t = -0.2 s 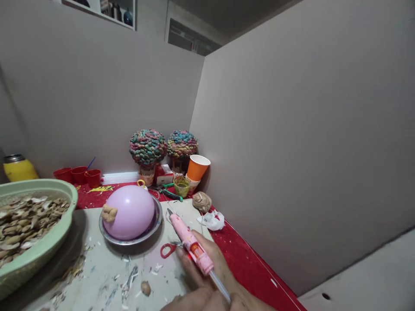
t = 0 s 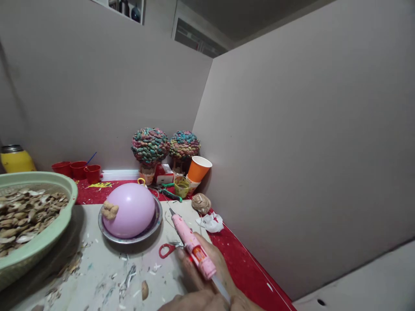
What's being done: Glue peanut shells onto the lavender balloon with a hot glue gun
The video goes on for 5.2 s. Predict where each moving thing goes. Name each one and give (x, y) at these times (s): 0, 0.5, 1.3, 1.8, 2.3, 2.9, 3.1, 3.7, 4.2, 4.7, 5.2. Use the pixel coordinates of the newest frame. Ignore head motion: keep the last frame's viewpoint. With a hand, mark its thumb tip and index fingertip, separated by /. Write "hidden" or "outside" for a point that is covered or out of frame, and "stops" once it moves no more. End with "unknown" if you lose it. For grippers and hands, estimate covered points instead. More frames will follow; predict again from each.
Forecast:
pink hot glue gun: (193, 246) (194, 244) (231, 240) (205, 264) (207, 268) (212, 243) (208, 241) (204, 247) (201, 253) (196, 256) (202, 242)
long translucent glue stick: (222, 291) (220, 285) (304, 272) (274, 269) (286, 271) outside outside outside outside outside (308, 305)
peanut shell: (145, 289) (145, 289) outside outside outside (189, 259) (191, 256) (194, 262) (196, 264) (189, 266) (197, 270)
right hand: (180, 248)/(187, 256) (182, 247)/(190, 256) (219, 259)/(209, 260) (202, 294)/(194, 300) (206, 302)/(187, 301) (196, 254)/(192, 256) (192, 248)/(192, 253) (192, 254)/(199, 261) (193, 265)/(203, 269) (187, 267)/(198, 267) (193, 261)/(176, 233)

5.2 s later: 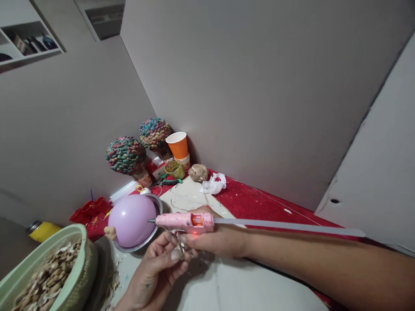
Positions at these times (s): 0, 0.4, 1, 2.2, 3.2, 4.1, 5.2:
pink hot glue gun: (185, 222) (185, 218) (184, 223) (189, 207) (193, 206) (191, 224) hidden
long translucent glue stick: (289, 226) (284, 221) (295, 236) (283, 225) (301, 232) (278, 258) hidden
peanut shell: (181, 251) (178, 248) (178, 249) (164, 252) (174, 215) (179, 230) (146, 247)
left hand: (184, 251)/(180, 238) (179, 248)/(176, 235) (182, 246)/(177, 233) (167, 253)/(166, 244) (171, 219)/(165, 208) (179, 226)/(182, 223) (146, 248)/(147, 241)
right hand: (180, 244)/(158, 229) (174, 238)/(157, 218) (181, 245)/(157, 222) (179, 221)/(187, 231) (176, 220)/(186, 228) (187, 233)/(197, 232) unknown

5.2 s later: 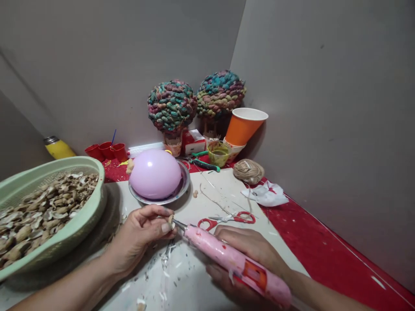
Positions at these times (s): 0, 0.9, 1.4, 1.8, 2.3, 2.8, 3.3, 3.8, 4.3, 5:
long translucent glue stick: hidden (292, 305) (290, 301) (290, 299) (287, 299) (286, 300) (285, 299) (282, 300) stops
left hand: (173, 225)/(171, 214) (173, 228)/(167, 218) (174, 230)/(166, 220) (174, 230)/(167, 220) (173, 227)/(165, 217) (171, 225)/(162, 214) (170, 224)/(161, 212) (170, 223)/(161, 211) (172, 227)/(162, 215) (169, 223)/(160, 211)

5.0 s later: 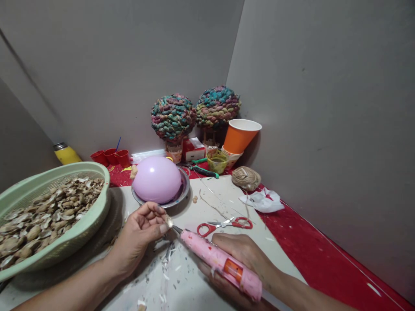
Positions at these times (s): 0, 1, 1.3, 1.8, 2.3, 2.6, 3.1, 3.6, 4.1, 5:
pink hot glue gun: (217, 262) (218, 210) (216, 218) (217, 224) stops
long translucent glue stick: (275, 301) (247, 254) (219, 255) (221, 251) stops
peanut shell: (169, 221) (165, 232) (110, 206) (19, 177) (64, 176) (107, 187) (134, 198) hidden hidden hidden
left hand: (170, 225)/(162, 214) (165, 237)/(155, 222) (107, 210)/(102, 197) (14, 178)/(4, 173) (62, 176)/(52, 173) (106, 185)/(98, 182) (130, 202)/(133, 197) (149, 187)/(157, 187) (149, 183)/(155, 187) (154, 185)/(158, 188)
right hand: (201, 258)/(221, 268) (217, 217)/(223, 219) (235, 231)/(228, 219) (138, 195)/(141, 151) (163, 192)/(163, 147) (163, 202)/(159, 161) (163, 205)/(153, 163) (163, 203)/(154, 161) stops

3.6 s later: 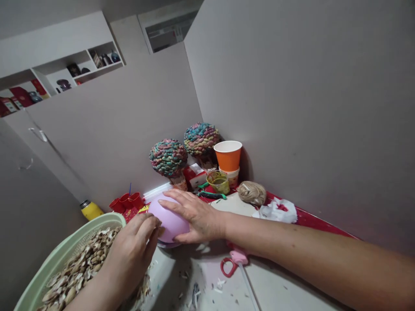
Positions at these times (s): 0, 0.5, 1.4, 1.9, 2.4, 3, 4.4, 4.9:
peanut shell: hidden hidden hidden hidden hidden (163, 240) (165, 234) (168, 231)
lavender balloon: (169, 218) (170, 218) (169, 218) (170, 217) (171, 218) (172, 221) (174, 220) (177, 218)
left hand: (157, 228)/(163, 228) (157, 225)/(164, 227) (162, 225)/(166, 227) (166, 228)/(170, 228) (163, 230)/(165, 226) (153, 230)/(151, 214) (160, 227)/(160, 212) (157, 230)/(153, 214)
right hand: (177, 241)/(160, 203) (177, 237)/(160, 203) (177, 237)/(160, 202) (179, 238)/(161, 204) (179, 237)/(162, 210) (180, 239)/(163, 214) (172, 236)/(165, 233) (182, 200)/(184, 194)

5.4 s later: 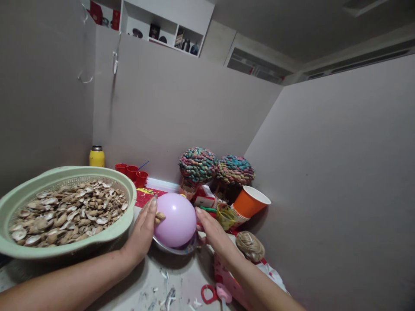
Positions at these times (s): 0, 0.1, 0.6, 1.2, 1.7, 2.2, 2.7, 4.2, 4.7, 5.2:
peanut shell: (158, 219) (157, 223) (155, 229) (153, 236) (155, 228) (162, 219) (174, 219) (177, 223) (176, 224) (168, 213)
lavender balloon: (174, 220) (174, 223) (175, 227) (176, 229) (179, 224) (177, 223) (184, 223) (183, 224) (182, 225) (179, 223)
left hand: (153, 200)/(161, 200) (152, 200)/(160, 200) (154, 211)/(158, 205) (165, 237)/(147, 209) (165, 239)/(158, 204) (170, 230)/(170, 201) (176, 235)/(179, 203) (178, 241)/(184, 207) (176, 241)/(184, 208) (176, 235)/(171, 194)
right hand: (198, 209)/(189, 208) (198, 212)/(189, 210) (174, 240)/(167, 233) (184, 201)/(182, 193) (186, 202)/(181, 192) (190, 213)/(184, 198) (190, 223)/(184, 222) (189, 232)/(184, 224) (186, 233)/(178, 228) (208, 219)/(203, 213)

